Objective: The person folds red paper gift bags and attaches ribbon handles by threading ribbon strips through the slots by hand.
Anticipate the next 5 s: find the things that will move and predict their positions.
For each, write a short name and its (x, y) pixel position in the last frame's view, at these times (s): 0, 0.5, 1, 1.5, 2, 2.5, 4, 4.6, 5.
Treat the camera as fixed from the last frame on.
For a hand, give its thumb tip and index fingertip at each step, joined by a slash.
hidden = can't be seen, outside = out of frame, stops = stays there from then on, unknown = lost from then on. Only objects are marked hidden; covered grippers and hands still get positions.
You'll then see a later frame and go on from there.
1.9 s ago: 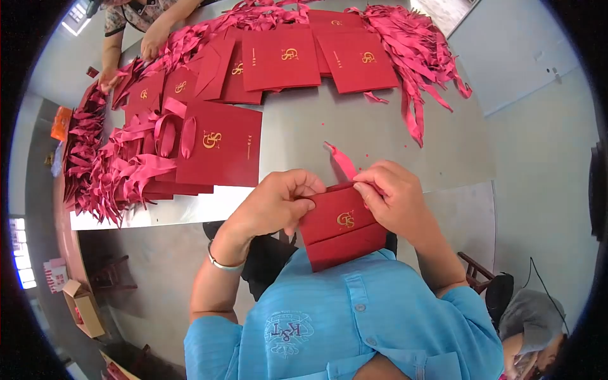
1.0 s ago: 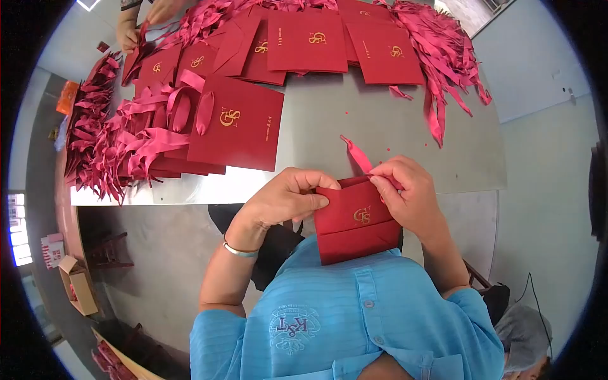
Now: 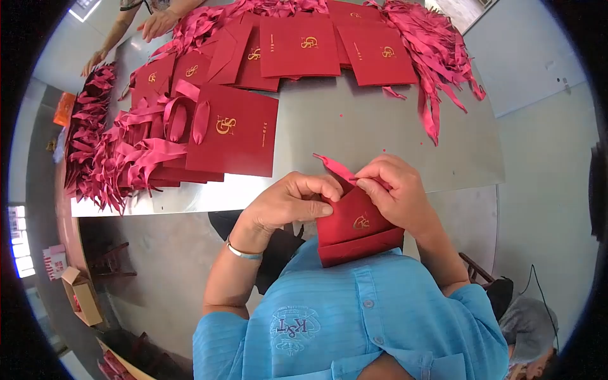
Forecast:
small red paper gift bag: (358, 222) (355, 221) (357, 218) (354, 219) (352, 218) (347, 215) (348, 216) (355, 223) (364, 219)
pink ribbon strip: (349, 176) (361, 171) (354, 170) (347, 175) (346, 171) (346, 167) (385, 184) (355, 200) (376, 210)
left hand: (331, 212)/(334, 206) (323, 207)/(330, 201) (324, 211)/(332, 203) (323, 216)/(332, 210) (324, 213)/(323, 209) (325, 208)/(320, 203) (327, 188)/(323, 189) (329, 191)/(334, 188) (329, 199)/(324, 193)
right hand: (363, 180)/(365, 177) (375, 180)/(377, 176) (366, 176)/(369, 171) (361, 178)/(363, 173) (358, 177)/(361, 172) (363, 175)/(365, 167) (334, 201)/(338, 198) (346, 174)/(338, 165) (339, 189)/(317, 183)

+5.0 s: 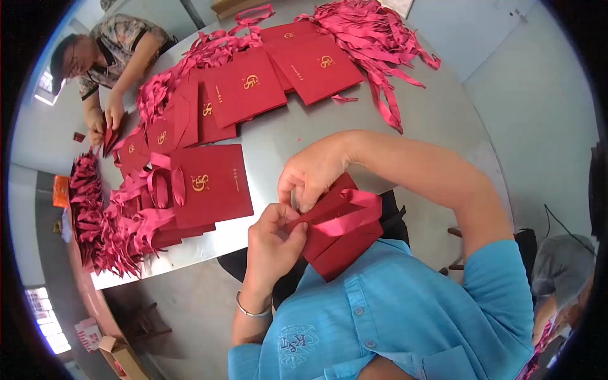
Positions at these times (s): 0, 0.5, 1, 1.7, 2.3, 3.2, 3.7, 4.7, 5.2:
small red paper gift bag: (340, 231) (341, 233) (344, 229) (334, 228) (324, 232) (325, 232) (327, 238) (328, 230) (333, 232)
pink ribbon strip: (350, 218) (360, 233) (340, 223) (315, 203) (310, 204) (311, 206) (300, 205) (315, 206) (320, 194)
left hand: (303, 222)/(295, 218) (306, 230)/(303, 224) (307, 232)/(304, 224) (299, 222)/(295, 214) (287, 213)/(283, 204) (286, 211)/(286, 203) (286, 210)/(285, 203) (287, 212)/(290, 202) (307, 202)/(309, 194)
right hand: (308, 211)/(290, 210) (315, 223)/(290, 215) (291, 182)/(283, 168) (332, 165)/(333, 164) (323, 181)/(333, 177) (321, 178)/(323, 171) (308, 212)/(305, 206) (334, 155)/(339, 155) (324, 184)/(336, 181)

